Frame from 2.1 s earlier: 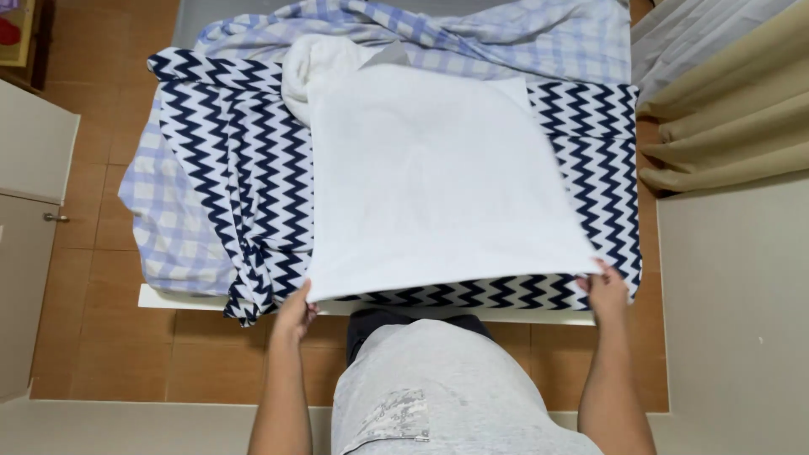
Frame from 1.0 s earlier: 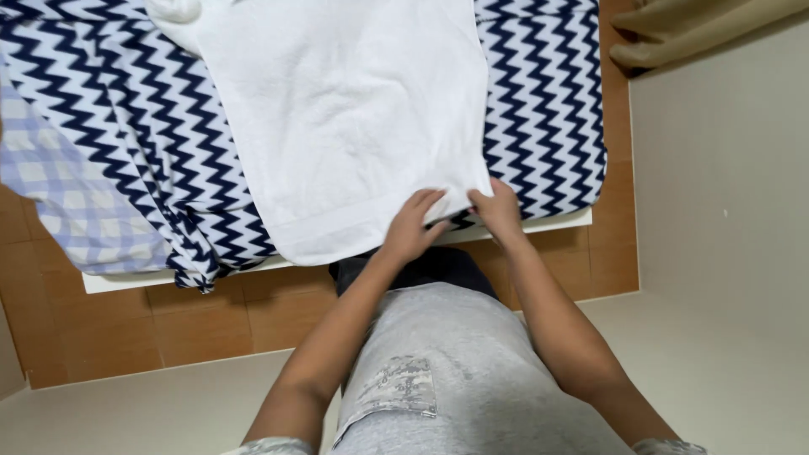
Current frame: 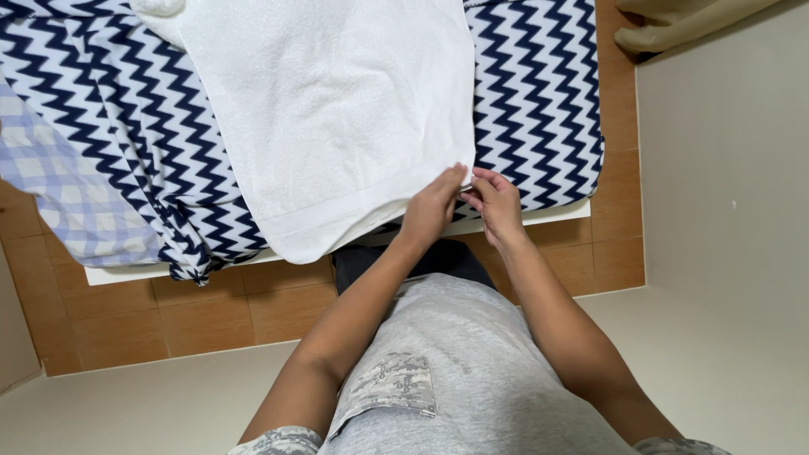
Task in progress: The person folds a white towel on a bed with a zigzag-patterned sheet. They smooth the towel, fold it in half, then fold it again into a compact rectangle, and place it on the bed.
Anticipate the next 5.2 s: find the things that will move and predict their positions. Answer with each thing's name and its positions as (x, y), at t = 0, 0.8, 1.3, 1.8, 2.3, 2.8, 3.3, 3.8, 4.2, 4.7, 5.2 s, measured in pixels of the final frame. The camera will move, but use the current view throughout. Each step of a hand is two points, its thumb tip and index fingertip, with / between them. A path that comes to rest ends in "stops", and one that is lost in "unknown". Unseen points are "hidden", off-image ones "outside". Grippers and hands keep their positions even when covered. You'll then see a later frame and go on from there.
white towel with woven band: (335, 95) (340, 94) (336, 90) (338, 96) (353, 114) (327, 117) (324, 122) (338, 133) (332, 145) (282, 107) (258, 94)
left hand: (452, 191)/(462, 162) (466, 194)/(467, 167) (459, 200)/(472, 176) (370, 216)/(395, 232) (279, 239)/(293, 217) (195, 259)/(211, 256) (251, 233)/(248, 247) (277, 252)/(287, 261) (275, 272)/(287, 261) (248, 218)/(235, 213) (310, 189)/(305, 166)
right hand: (476, 176)/(472, 172) (475, 175)/(476, 176) (475, 174)/(474, 179) (473, 189)/(466, 195) (533, 180)/(520, 187) (529, 209)/(523, 218) (486, 199)/(480, 203) (515, 220)/(511, 226) (496, 207)/(492, 211) (414, 165)/(419, 162) (316, 180)/(316, 169)

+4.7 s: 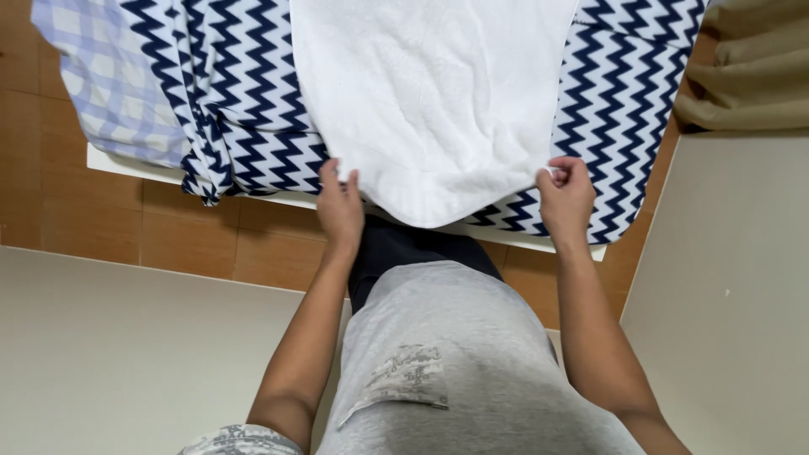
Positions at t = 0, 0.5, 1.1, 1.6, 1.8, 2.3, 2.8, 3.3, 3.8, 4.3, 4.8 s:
white towel with woven band: (432, 70) (460, 54) (479, 54) (487, 64) (471, 65) (521, 44) (712, 19) (547, 60) outside outside (278, 22)
left hand: (353, 173)/(338, 163) (466, 170)/(467, 144) (496, 179)/(494, 150) (504, 166)/(507, 144) (494, 137)/(490, 123) (491, 45)/(484, 36) outside outside unknown
right hand: (542, 172)/(546, 171) (478, 163)/(479, 151) (501, 180)/(496, 158) (505, 178)/(525, 132) (464, 191)/(495, 162) (563, 183)/(566, 157) outside outside (613, 96)/(615, 96) (529, 151)/(528, 143) (479, 198)/(501, 158)

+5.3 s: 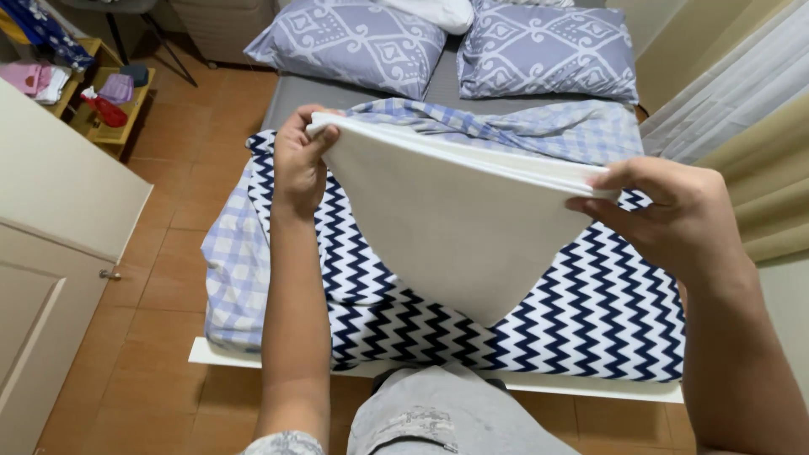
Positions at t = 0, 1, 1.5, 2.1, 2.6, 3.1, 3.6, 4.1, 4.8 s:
white towel with woven band: (461, 209) (402, 187) (373, 165) (355, 186) (363, 183) (410, 222) (386, 226) (409, 291) (418, 295)
left hand: (329, 123)/(326, 113) (310, 99)/(300, 83) (289, 70)/(279, 50) (268, 69)/(265, 59) (276, 119)/(262, 103) (267, 168)/(251, 155) (401, 300)/(388, 292) (487, 379)/(492, 366) (319, 304)/(304, 310)
right hand: (578, 205)/(594, 183) (537, 186)/(541, 171) (497, 198)/(509, 186) (483, 212)/(489, 192) (498, 194)/(490, 190) (502, 122)/(496, 114) (502, 157)/(487, 144) (521, 272)/(527, 272) (522, 348)/(532, 364)

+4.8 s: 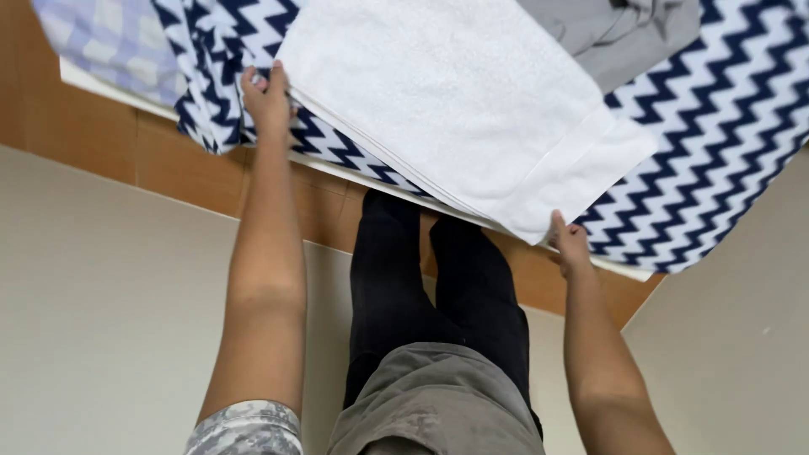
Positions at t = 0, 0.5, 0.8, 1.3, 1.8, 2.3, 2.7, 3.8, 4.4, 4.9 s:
white towel with woven band: (449, 95) (475, 131) (469, 137) (458, 138) (468, 152) (463, 149) (479, 157) (685, 257) (751, 403) outside
left hand: (284, 70)/(262, 72) (306, 114)/(308, 119) (301, 124)/(300, 129) (290, 129)/(287, 135) (466, 101)/(469, 66) (378, 16)/(333, 1) (356, 18)/(349, 26) (633, 210)/(604, 190) (709, 357)/(767, 329) (700, 424)/(764, 389)
right hand: (560, 210)/(561, 228) (578, 263)/(573, 265) (549, 263)/(547, 265) (536, 258)/(539, 261) (549, 146)/(571, 130) (611, 170)/(619, 181) (650, 196)/(636, 195) (759, 265)/(761, 284) (765, 352)/(752, 338) outside

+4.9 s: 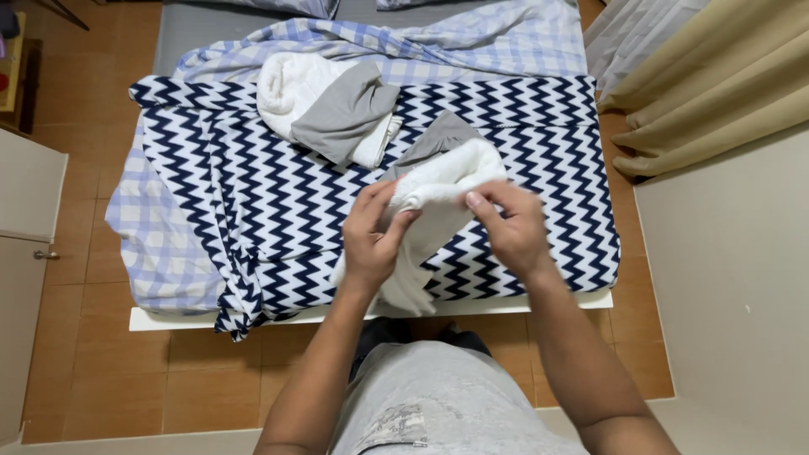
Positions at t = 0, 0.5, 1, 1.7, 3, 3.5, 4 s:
white towel with woven band: (423, 215) (366, 217) (330, 198) (307, 197) (318, 235) (345, 229) (347, 234)
left hand: (414, 210)/(401, 178) (253, 149)/(270, 147) (201, 98)/(254, 125) (181, 58)/(239, 94) (307, 167)/(298, 174) (328, 297)/(326, 304) (342, 297)/(343, 304)
right hand: (473, 195)/(454, 190) (458, 262)/(443, 230) (430, 273)/(418, 250) (395, 283)/(414, 263) (400, 264)/(405, 246) (410, 251)/(418, 250) (391, 216)/(398, 219)

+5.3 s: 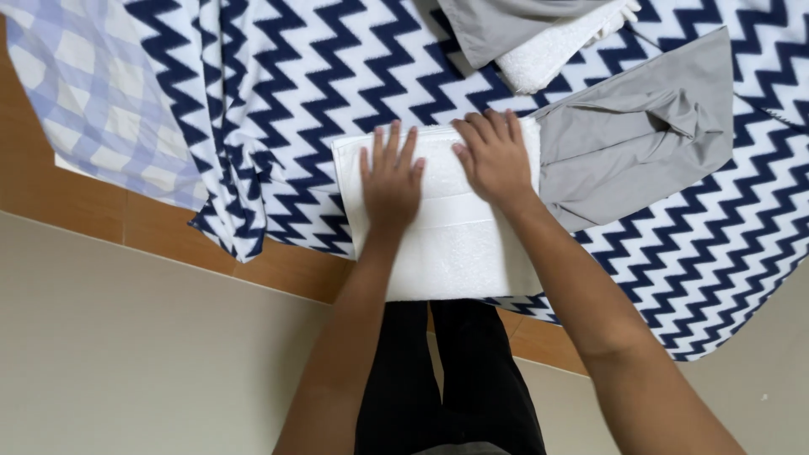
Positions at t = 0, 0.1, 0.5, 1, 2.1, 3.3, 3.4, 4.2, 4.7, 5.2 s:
white towel with woven band: (445, 209) (445, 209) (445, 209) (445, 209) (445, 209) (445, 209) (445, 209) (498, 219) (486, 227) (492, 244)
left hand: (408, 152)/(400, 130) (392, 153)/(384, 125) (424, 155)/(410, 124) (441, 157)/(430, 123) (441, 232)/(427, 203) (435, 267)/(445, 255) (469, 267)/(471, 257) (394, 267)/(404, 254) (373, 246)/(368, 246) (397, 196)/(388, 190)
right hand: (457, 142)/(461, 120) (471, 132)/(475, 115) (473, 157)/(480, 125) (451, 179)/(453, 145) (468, 217)/(477, 185) (551, 246)/(557, 247) (526, 259)/(515, 257) (547, 234)/(557, 232) (527, 207)/(539, 212) (528, 174)/(534, 180)

